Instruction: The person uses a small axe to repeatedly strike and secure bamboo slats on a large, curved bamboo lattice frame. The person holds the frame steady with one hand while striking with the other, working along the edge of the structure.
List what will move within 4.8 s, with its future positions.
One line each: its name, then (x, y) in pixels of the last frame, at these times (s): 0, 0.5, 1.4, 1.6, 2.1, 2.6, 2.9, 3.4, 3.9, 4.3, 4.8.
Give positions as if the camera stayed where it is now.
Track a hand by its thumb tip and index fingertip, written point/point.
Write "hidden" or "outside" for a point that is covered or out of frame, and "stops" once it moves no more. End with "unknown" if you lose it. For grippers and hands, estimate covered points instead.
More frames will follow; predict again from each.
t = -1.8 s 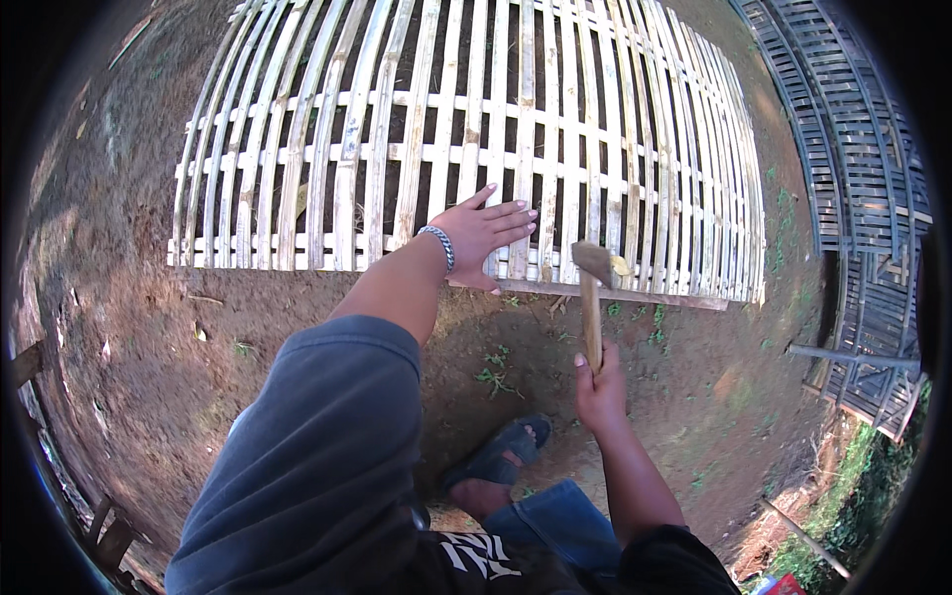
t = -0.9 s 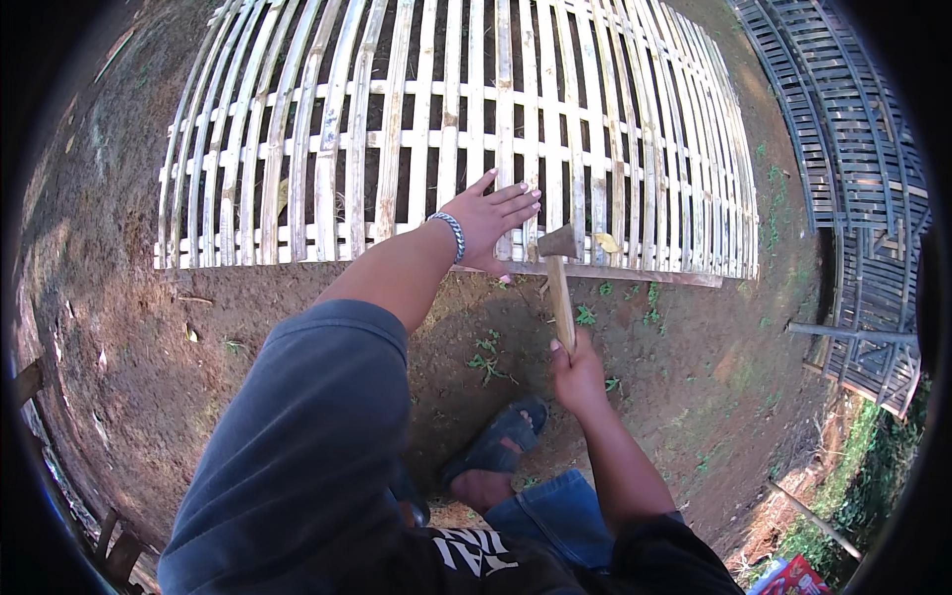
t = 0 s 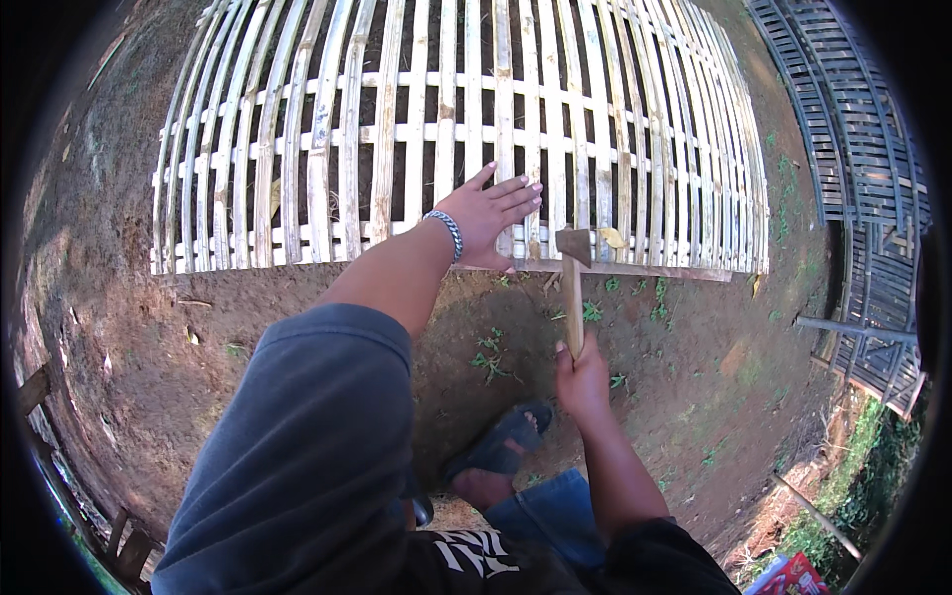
small wooden-handled axe: (573, 284) (542, 291) (564, 295) (547, 320) (569, 273) (559, 274) (566, 276) (587, 287) (596, 283) (569, 298) (576, 298)
right hand: (562, 347)/(577, 332) (565, 353)/(573, 325) (580, 347)/(587, 331) (573, 348)/(578, 329) (582, 317)/(590, 294) (590, 325)/(591, 312) (592, 326)/(595, 310) (593, 346)/(603, 330) (585, 337)/(599, 319) (556, 348)/(568, 338) (573, 348)/(587, 334)

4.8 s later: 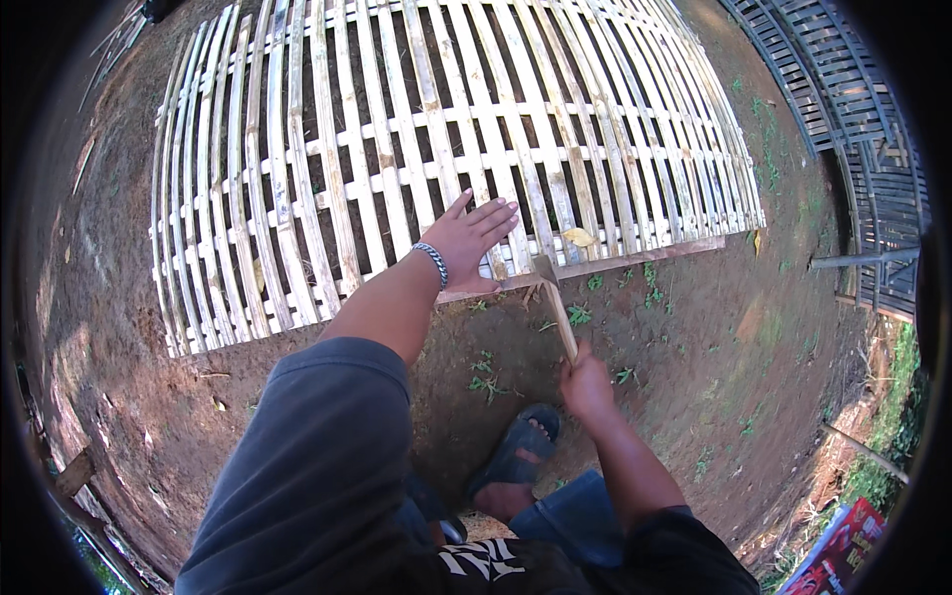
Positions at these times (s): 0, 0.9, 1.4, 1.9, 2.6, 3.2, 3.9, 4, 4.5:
small wooden-handled axe: (556, 303) (529, 303) (558, 301) (564, 284) (558, 273) (598, 283) (588, 312) (595, 301) (609, 310)
right hand: (562, 353)/(576, 336) (572, 360)/(573, 338) (562, 354)/(567, 339) (574, 345)/(581, 325) (581, 328)/(588, 317) (565, 336)/(568, 326) (581, 371)/(590, 360) (580, 361)/(589, 348) (588, 347)/(596, 327)

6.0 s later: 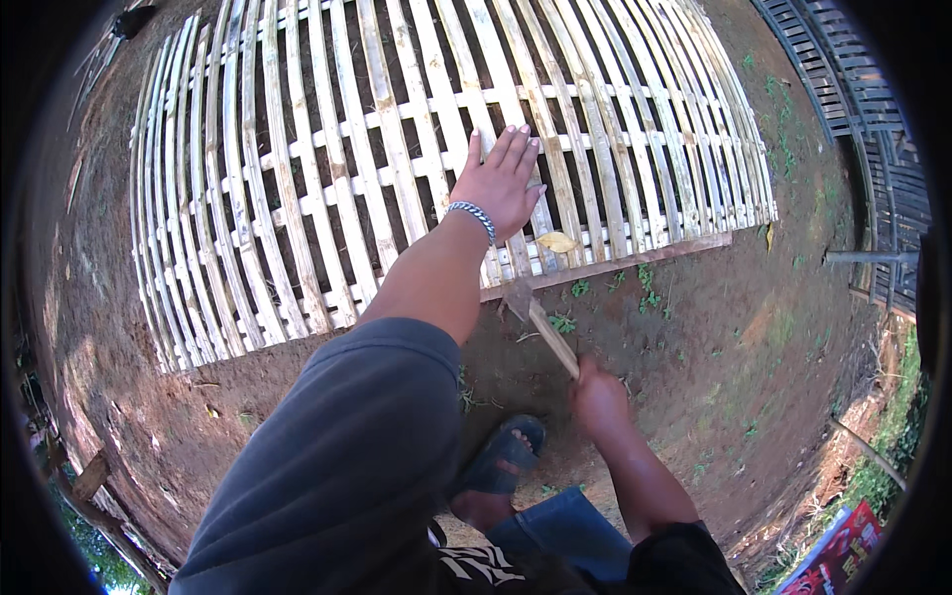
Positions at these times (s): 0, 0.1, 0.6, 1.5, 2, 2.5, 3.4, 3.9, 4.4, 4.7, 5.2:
small wooden-handled axe: (540, 320) (539, 322) (616, 353) (581, 292) (554, 285) (562, 293) (561, 311) (584, 293) (600, 297) (587, 303) (581, 298)
right hand: (571, 375)/(577, 350) (566, 383)/(571, 359) (576, 361)/(582, 344) (570, 358)/(574, 345) (574, 352)/(579, 331) (575, 344)/(577, 336) (558, 368)/(561, 359) (571, 364)/(573, 352) (602, 362)/(607, 346) (590, 362)/(596, 344) (588, 367)/(592, 355)

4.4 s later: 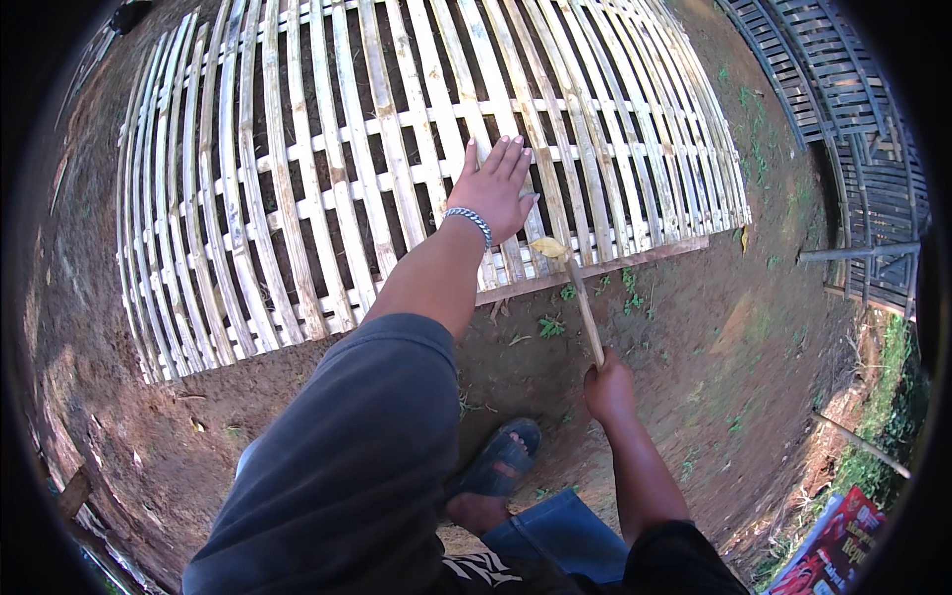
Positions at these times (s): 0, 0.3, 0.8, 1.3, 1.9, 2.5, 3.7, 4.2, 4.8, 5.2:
small wooden-handled axe: (583, 302) (573, 307) (566, 303) (641, 296) (577, 285) (652, 295) (601, 300) (590, 294) (578, 284) (616, 288)
right hand: (589, 363)/(593, 348) (578, 363)/(583, 346) (576, 369)/(579, 357) (582, 342)/(585, 333) (592, 340)/(596, 327) (584, 336)/(584, 326) (599, 344)/(612, 326) (586, 352)/(591, 343) (592, 328)/(598, 304) (595, 333)/(598, 320)

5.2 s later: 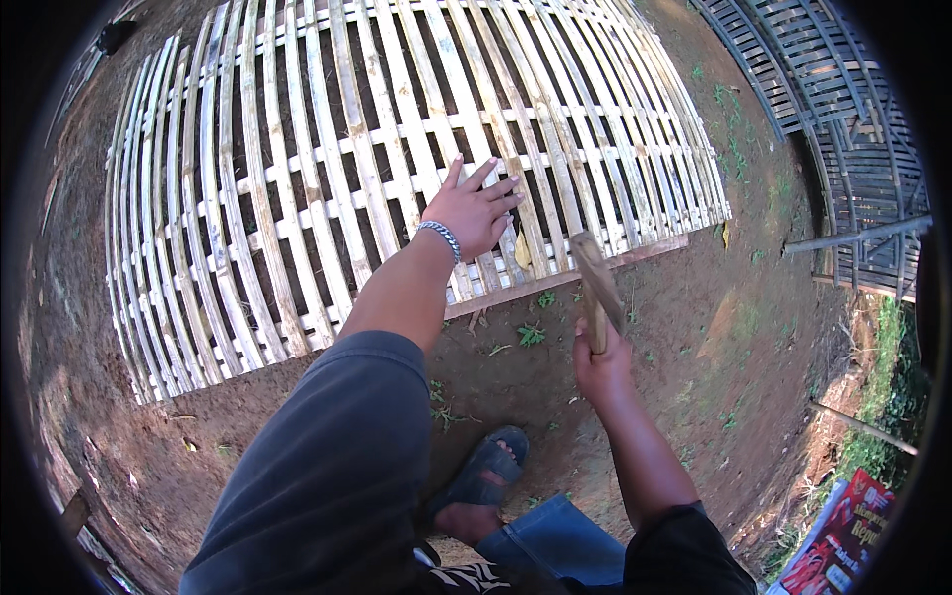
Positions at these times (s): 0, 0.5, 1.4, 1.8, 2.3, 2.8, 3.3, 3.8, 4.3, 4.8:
small wooden-handled axe: (597, 293) (587, 276) (586, 392) (677, 478) (658, 344) (571, 326) (581, 328) stops
large bamboo lattice frame: (391, 140) (391, 140) (391, 140) (391, 140) (391, 140) (391, 140) (454, 130) (420, 135) (415, 139) (473, 136)
long reddish wooden beam: (558, 278) (558, 278) (558, 278) (558, 278) (558, 278) (558, 278) (554, 276) (531, 276) (520, 278) (561, 263)
left hand: (503, 217)/(518, 194) (501, 218)/(515, 195) (495, 217)/(508, 193) (495, 329)/(477, 291) (432, 356)/(410, 341) (504, 409)/(474, 395) (495, 289)/(457, 284) (485, 270)/(475, 281) (488, 268)/(477, 271) (479, 266)/(461, 285)
right hand: (578, 340)/(580, 326) (574, 341)/(578, 333) (621, 437)/(625, 426) (671, 521)/(679, 518) (674, 398)/(685, 380) (621, 337)/(621, 308) (656, 254)/(660, 244) (655, 248)/(657, 236) (651, 238)/(648, 234) (665, 225)/(660, 227)

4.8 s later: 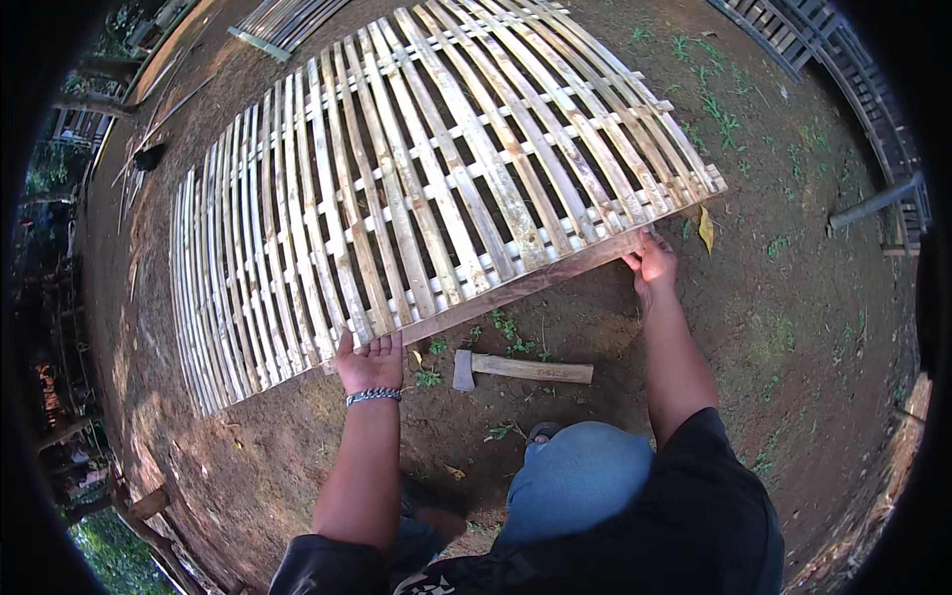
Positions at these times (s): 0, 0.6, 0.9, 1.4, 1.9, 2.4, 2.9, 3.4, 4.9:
large bamboo lattice frame: (412, 186) (428, 183) (414, 189) (390, 188) (386, 194) (382, 193) (372, 199) (367, 202) (347, 220)
long reddish wooden beam: (495, 299) (577, 268) (576, 269) (565, 243) (552, 251) stops
left hand: (344, 325)/(370, 335) (347, 321)/(375, 332) (355, 322)/(379, 330) (358, 322)/(388, 323) (363, 317)/(391, 312) (363, 319)/(394, 331) (356, 328)/(396, 339) (353, 329)/(395, 338) unknown
right hand: (645, 224)/(646, 228) (639, 243)/(679, 245) (639, 242)/(686, 242) (636, 238)/(672, 232) (550, 297)/(568, 275) (535, 313)/(550, 291) (527, 321)/(540, 298) (519, 336)/(531, 312) (499, 419)/(505, 388)

